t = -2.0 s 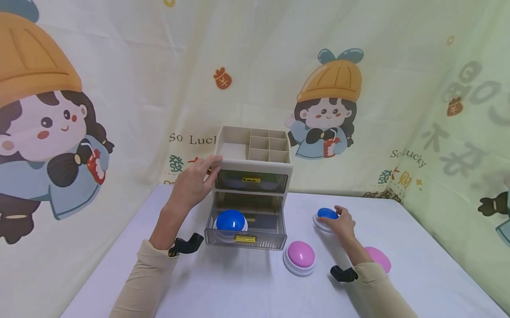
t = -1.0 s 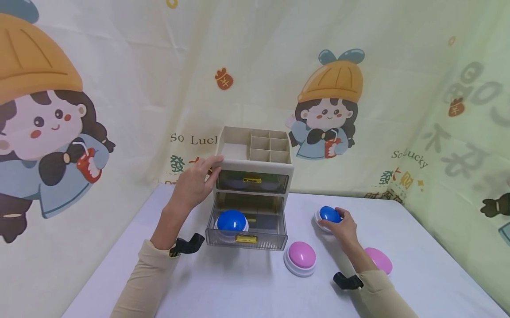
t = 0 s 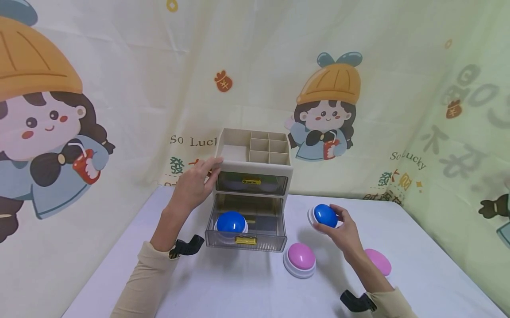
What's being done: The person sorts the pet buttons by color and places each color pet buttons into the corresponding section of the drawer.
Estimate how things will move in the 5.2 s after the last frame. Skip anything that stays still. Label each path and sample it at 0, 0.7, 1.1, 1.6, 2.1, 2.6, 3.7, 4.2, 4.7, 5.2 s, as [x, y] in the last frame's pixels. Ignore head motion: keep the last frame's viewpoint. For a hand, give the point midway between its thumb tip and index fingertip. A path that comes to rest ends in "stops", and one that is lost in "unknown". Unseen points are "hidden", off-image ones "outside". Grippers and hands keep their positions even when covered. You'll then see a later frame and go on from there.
blue pet button: [324, 216] [322, 219] [318, 220] [312, 220] [308, 220] [300, 218] [273, 210] [267, 211] [263, 214] [261, 220]
right hand: [325, 217] [322, 218] [319, 219] [312, 220] [308, 221] [300, 219] [273, 209] [266, 210] [262, 214] [262, 214]

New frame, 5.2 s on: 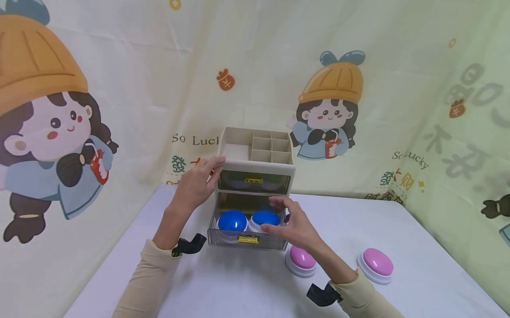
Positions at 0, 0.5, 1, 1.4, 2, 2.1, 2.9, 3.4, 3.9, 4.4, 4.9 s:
clear drawer with yellow handle: [249, 229] [249, 229] [249, 229] [249, 229] [249, 229] [249, 229] [249, 229] [249, 228] [250, 222] [251, 211] [251, 203]
right hand: [265, 214] [271, 212] [272, 225] [269, 235] [259, 252] [258, 254] [248, 260] [250, 246] [250, 237] [251, 221] [252, 207]

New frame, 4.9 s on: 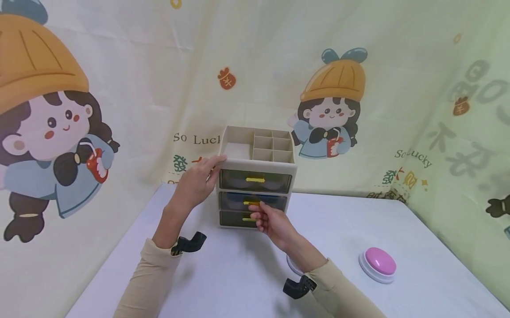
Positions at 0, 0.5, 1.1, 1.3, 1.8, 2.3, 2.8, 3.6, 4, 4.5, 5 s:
clear drawer with yellow handle: [249, 220] [249, 220] [249, 220] [249, 220] [251, 220] [250, 219] [249, 229] [248, 243] stops
right hand: [253, 207] [254, 210] [251, 221] [253, 222] [251, 223] [251, 224] [251, 238] [249, 258] [248, 267] [254, 274] [277, 271]

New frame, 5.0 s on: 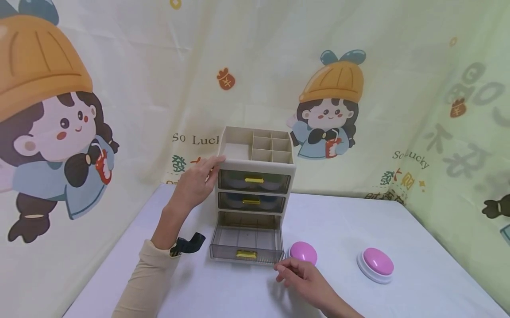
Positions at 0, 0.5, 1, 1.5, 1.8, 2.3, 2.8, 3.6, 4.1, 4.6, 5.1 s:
pink pet button: [302, 254] [302, 254] [302, 254] [302, 254] [302, 257] [302, 257] [303, 255] [307, 250] [304, 245] [288, 239] [272, 230]
right hand: [276, 272] [293, 266] [301, 260] [302, 254] [302, 255] [302, 257] [304, 254] [308, 249] [306, 245] [290, 239] [273, 231]

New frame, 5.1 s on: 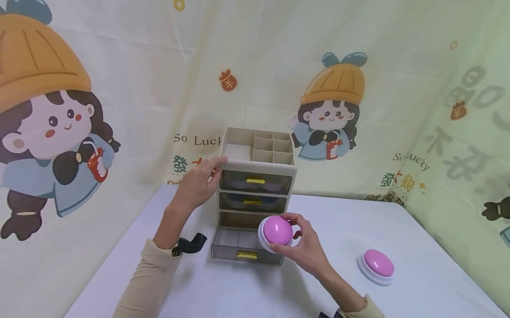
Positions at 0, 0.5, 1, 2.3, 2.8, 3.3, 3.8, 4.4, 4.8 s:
pink pet button: [276, 233] [265, 229] [255, 227] [234, 226] [233, 232] stops
right hand: [275, 234] [264, 229] [252, 227] [232, 225] [231, 229] [240, 218] [252, 215] [261, 219] [264, 221]

